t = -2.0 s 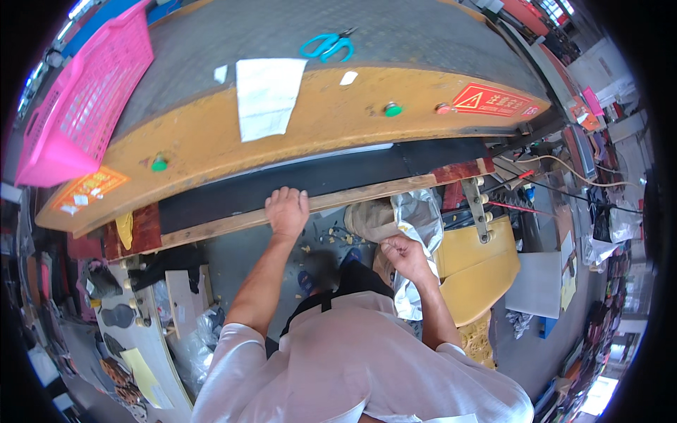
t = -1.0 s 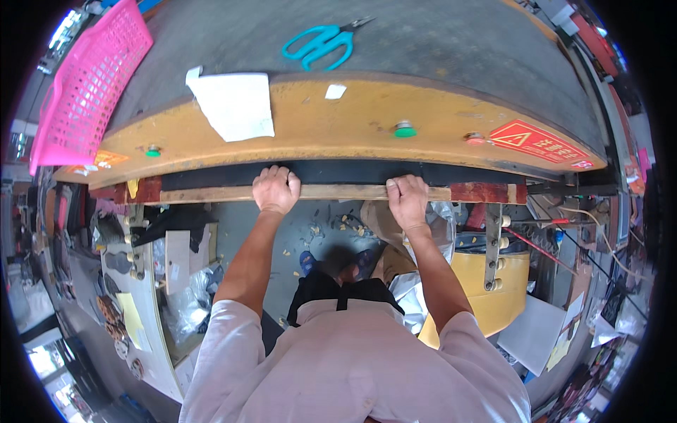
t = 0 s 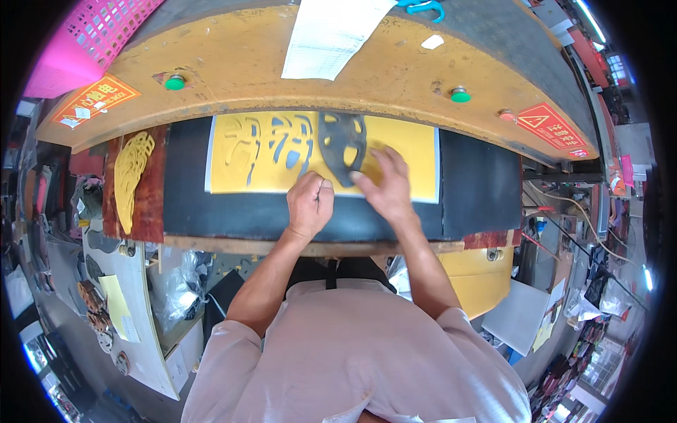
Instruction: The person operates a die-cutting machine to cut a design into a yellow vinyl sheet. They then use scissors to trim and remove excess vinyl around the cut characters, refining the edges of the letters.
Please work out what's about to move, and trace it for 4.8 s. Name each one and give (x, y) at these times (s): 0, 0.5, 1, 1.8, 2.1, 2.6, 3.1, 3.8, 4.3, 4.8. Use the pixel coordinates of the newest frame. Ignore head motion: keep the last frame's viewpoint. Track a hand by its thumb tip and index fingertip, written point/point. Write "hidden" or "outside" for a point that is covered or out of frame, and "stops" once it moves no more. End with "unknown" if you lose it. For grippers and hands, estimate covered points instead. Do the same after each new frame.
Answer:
dark metal cutting die: (342, 145) (355, 192) (481, 240) (468, 245) stops
left hand: (325, 184)/(323, 192) (327, 240)/(323, 243) (326, 225)/(320, 214) (327, 157)/(323, 174) (348, 186)/(337, 196) (338, 223)/(334, 223) (357, 182)/(341, 184) (347, 191)/(339, 195) (355, 193)/(342, 195) (329, 195)/(322, 194)
right hand: (357, 180)/(374, 155) (351, 221)/(365, 184) (474, 241)/(486, 227) (349, 169)/(351, 158) (346, 156)/(346, 150) (360, 152)/(358, 150) (378, 155)/(376, 152) (377, 150)/(375, 148) stops

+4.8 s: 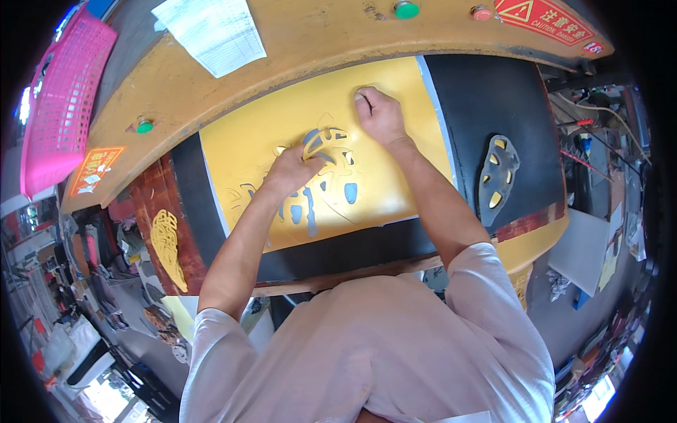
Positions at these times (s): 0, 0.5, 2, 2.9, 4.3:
yellow openwork cut-out piece: (334, 169) (331, 181) (339, 189) (283, 149) (324, 201)
left hand: (322, 163)/(319, 163) (303, 148)/(315, 148) (341, 169)/(346, 170) (306, 169)/(312, 168) (337, 150)/(329, 136)
right hand: (356, 99)/(355, 96) (378, 183)/(367, 160) (376, 164)/(373, 156) (388, 153)/(385, 146) (366, 156)/(360, 150)

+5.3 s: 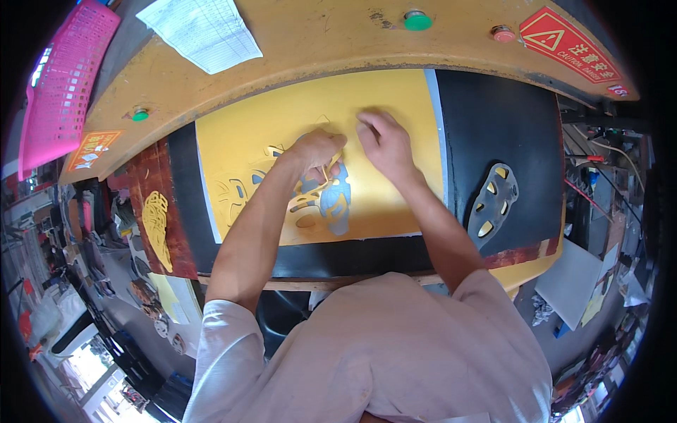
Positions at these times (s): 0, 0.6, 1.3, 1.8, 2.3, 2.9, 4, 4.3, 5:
teal-handled scissors: hidden hidden hidden hidden outside outside (367, 229) (352, 241) (370, 213)
yellow openwork cut-out piece: (311, 201) (318, 205) (302, 221) (307, 204) (303, 210) (249, 242) (308, 212) (311, 203) (313, 202)
left hand: (349, 135)/(336, 159) (361, 175)/(347, 186) (369, 195)/(359, 205) (336, 154)/(334, 155) (347, 151)/(338, 153) (317, 160)/(304, 134) (331, 158)/(328, 143) (331, 147)/(329, 152) (354, 233)/(348, 225)
right hand: (359, 130)/(356, 122) (328, 111)/(331, 108) (341, 118)/(341, 113) (333, 106)/(336, 108) (321, 43)/(319, 34) outside (359, 243)/(363, 216) (351, 254)/(345, 236) (352, 217)/(364, 211)

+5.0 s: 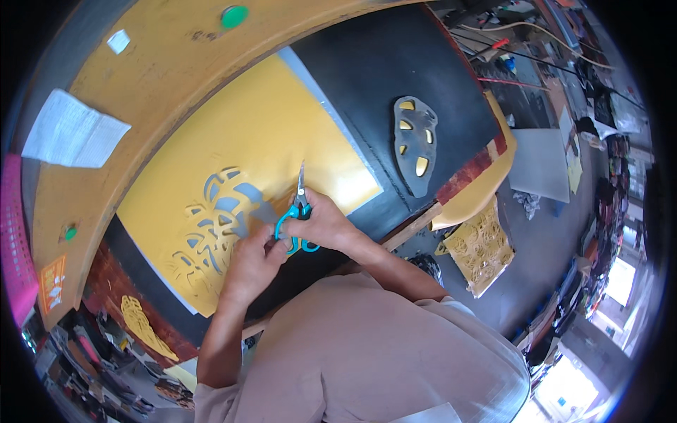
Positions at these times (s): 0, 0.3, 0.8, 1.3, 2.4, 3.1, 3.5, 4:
teal-handled scissors: (298, 211) (276, 215) (298, 201) (276, 211) (259, 193) (260, 190) stops
yellow openwork cut-out piece: (233, 241) (233, 241) (235, 242) (239, 229) (229, 228) (221, 234) (219, 236) (217, 238)
left hand: (292, 238)/(285, 234) (267, 228)/(278, 237) (247, 204)/(246, 192) (228, 172)/(228, 178) (233, 177)/(233, 187) (236, 176)/(235, 186) stops
right hand: (284, 225)/(293, 213) (293, 234)/(272, 214) (286, 219)/(279, 193) (277, 203)/(256, 213) (262, 186)/(250, 194) (258, 183)/(252, 193) stops

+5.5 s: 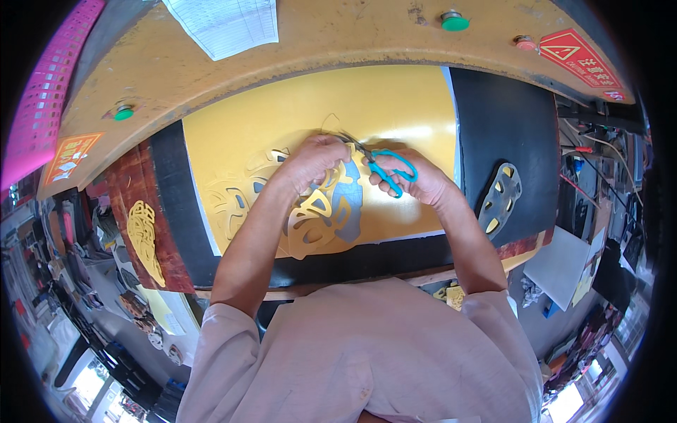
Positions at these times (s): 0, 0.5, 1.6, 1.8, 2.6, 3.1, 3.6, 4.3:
teal-handled scissors: (379, 161) (412, 178) (303, 255) (314, 280) (327, 300) (341, 295) (354, 293) hidden
yellow openwork cut-out piece: (315, 211) (322, 206) (269, 256) (276, 250) (291, 257) (295, 255) (294, 261) (294, 268)
left hand: (349, 154)/(339, 158) (346, 161)/(352, 155) (277, 248)/(280, 229) (289, 252)/(292, 239) (305, 269)/(307, 262) (307, 261)/(310, 247) (315, 275)/(282, 203) (275, 248)/(283, 227)
right hand: (378, 156)/(366, 164) (402, 182)/(395, 172) (358, 252)/(305, 207) (357, 275)/(318, 234) (368, 299)/(335, 260) (374, 293)/(341, 255) (382, 298)/(350, 257) unknown

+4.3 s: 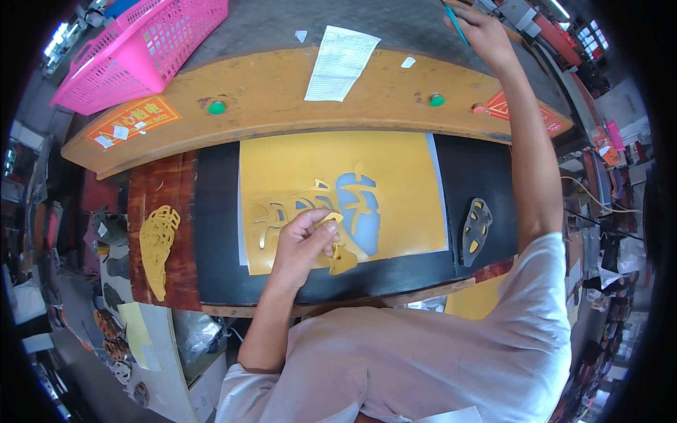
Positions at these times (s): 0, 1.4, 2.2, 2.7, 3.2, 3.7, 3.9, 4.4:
teal-handled scissors: (455, 21) hidden hidden hidden (425, 41) stops
yellow openwork cut-out piece: (341, 245) (298, 280) (297, 292) (289, 282) (207, 276) (167, 247) (161, 233) (160, 247)
left hand: (333, 222)/(334, 215) (281, 243)/(286, 236) (281, 275)/(291, 267) (275, 264)/(285, 254) (203, 238)/(220, 242) (170, 230)/(150, 214) (180, 251)/(160, 227) (263, 250)/(259, 236)
right hand: (447, 18)/(450, 10) (333, 286)/(344, 269) (318, 293)/(314, 283) (320, 293)/(319, 284) (305, 295)/(300, 285) (322, 291)/(320, 286) (333, 295)/(332, 289) (369, 278)/(367, 272)

